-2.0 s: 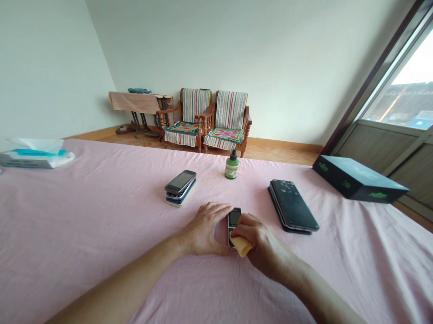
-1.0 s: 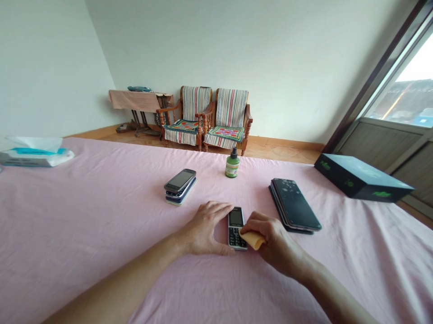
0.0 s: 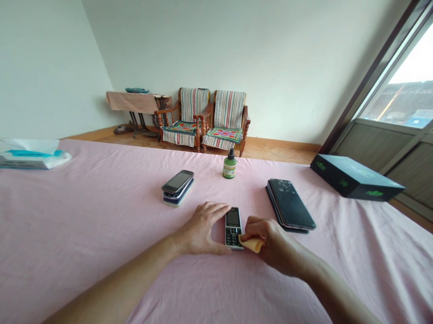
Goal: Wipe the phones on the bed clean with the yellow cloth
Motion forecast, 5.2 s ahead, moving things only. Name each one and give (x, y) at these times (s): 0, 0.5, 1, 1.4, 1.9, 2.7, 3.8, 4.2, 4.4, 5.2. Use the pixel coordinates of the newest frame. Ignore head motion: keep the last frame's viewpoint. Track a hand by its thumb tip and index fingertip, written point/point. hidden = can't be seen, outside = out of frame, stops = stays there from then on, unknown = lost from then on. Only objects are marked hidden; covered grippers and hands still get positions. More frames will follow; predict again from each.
yellow cloth: (252, 244) (249, 249) (242, 241) (244, 236) (241, 238) (248, 243) (239, 245) (241, 244) (243, 242) (248, 242)
right hand: (250, 241)/(245, 254) (246, 246)/(243, 261) (242, 236)/(236, 249) (244, 232)/(233, 239) (242, 235)/(231, 242) (246, 237)/(239, 249) (239, 241)/(230, 251) (241, 241)/(231, 251) (245, 241)/(234, 251) (249, 240)/(238, 250)

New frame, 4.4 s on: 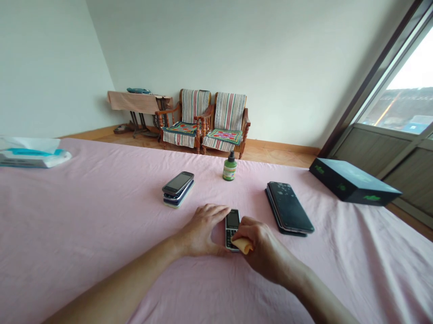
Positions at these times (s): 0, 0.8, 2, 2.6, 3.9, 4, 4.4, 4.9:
yellow cloth: (243, 245) (247, 245) (250, 249) (254, 238) (249, 238) (249, 243) (245, 252) (242, 253)
right hand: (244, 244)/(233, 253) (249, 243)/(237, 252) (247, 247)/(239, 257) (253, 240)/(243, 244) (250, 239)/(242, 241) (251, 240)/(244, 244) (251, 252)/(243, 260) (247, 252)/(240, 260)

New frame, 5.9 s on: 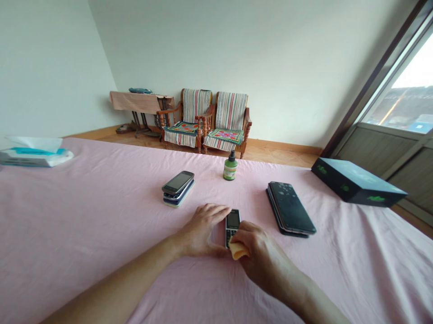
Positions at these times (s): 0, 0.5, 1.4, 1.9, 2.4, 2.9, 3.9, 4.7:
yellow cloth: (238, 250) (247, 247) (253, 250) (241, 254) (238, 254) (239, 253) (242, 252) (248, 258)
right hand: (243, 254)/(238, 260) (253, 251)/(244, 258) (257, 253)/(247, 257) (246, 255)/(241, 266) (245, 254)/(239, 263) (244, 254)/(236, 259) (246, 254)/(240, 261) (253, 254)/(242, 259)

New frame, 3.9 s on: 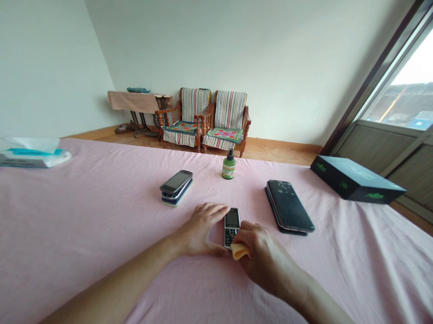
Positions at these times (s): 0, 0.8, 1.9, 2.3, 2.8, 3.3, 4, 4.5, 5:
yellow cloth: (240, 251) (247, 257) (239, 241) (239, 247) (236, 250) (233, 258) (240, 232) (243, 237) (243, 241)
right hand: (244, 253)/(239, 259) (251, 252)/(241, 257) (246, 239)/(228, 239) (237, 242)/(226, 247) (235, 240)/(224, 247) (230, 246)/(221, 252) (245, 235)/(230, 231) (247, 239)/(233, 238) (242, 239)/(233, 241)

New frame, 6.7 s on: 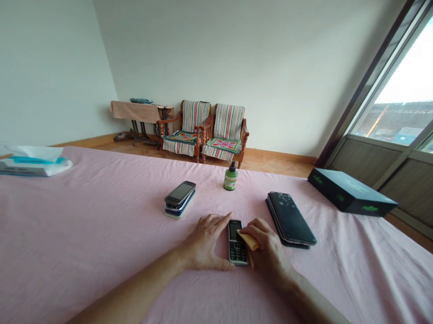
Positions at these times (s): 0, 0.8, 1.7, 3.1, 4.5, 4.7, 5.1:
yellow cloth: (249, 241) (256, 243) (236, 224) (258, 240) (237, 240) (240, 223) (233, 248)
silver and black keypad phone: (237, 242) (237, 242) (237, 242) (233, 233) (229, 234) (228, 236) (228, 232)
left hand: (236, 270)/(235, 214) (235, 274)/(235, 213) (233, 273)/(231, 207) (234, 254)/(242, 230) (229, 249)/(242, 237) (228, 248)/(243, 238) (228, 245)/(237, 242)
right hand: (248, 237)/(238, 234) (249, 237)/(244, 234) (236, 224)/(228, 228) (247, 238)/(245, 245) (237, 234)/(225, 230) (239, 222)/(230, 223) (235, 244)/(220, 238)

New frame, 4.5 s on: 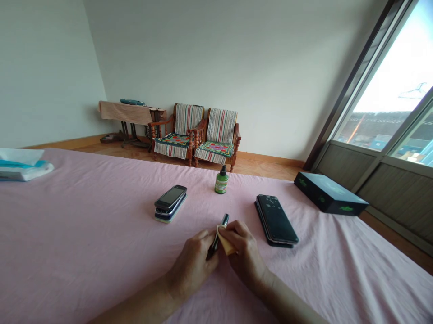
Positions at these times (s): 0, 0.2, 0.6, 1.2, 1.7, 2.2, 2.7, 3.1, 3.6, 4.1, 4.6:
yellow cloth: (226, 243) (229, 226) (221, 251) (237, 224) (233, 227) (229, 230) (238, 227) (242, 226) (244, 229) (243, 230) (235, 236)
silver and black keypad phone: (218, 237) (217, 239) (217, 235) (215, 233) (214, 233) (215, 232) (218, 232) (221, 226) (226, 226) (230, 233) (226, 236)
left hand: (217, 252)/(231, 240) (217, 250)/(231, 241) (217, 248)/(226, 244) (204, 237)/(219, 221) (206, 235)/(218, 220) (207, 235)/(220, 221) (208, 236)/(220, 222) (217, 233)/(220, 222) (220, 248)/(227, 216) (229, 249)/(236, 231) (224, 253)/(234, 246)
right hand: (226, 236)/(214, 233) (228, 225)/(220, 226) (224, 247)/(209, 241) (238, 230)/(227, 230) (238, 232)/(228, 231) (233, 231)/(223, 225) (238, 233)/(234, 240) (241, 219)/(235, 220) (243, 218)/(238, 218) (242, 221)/(240, 227) (233, 236)/(224, 236)

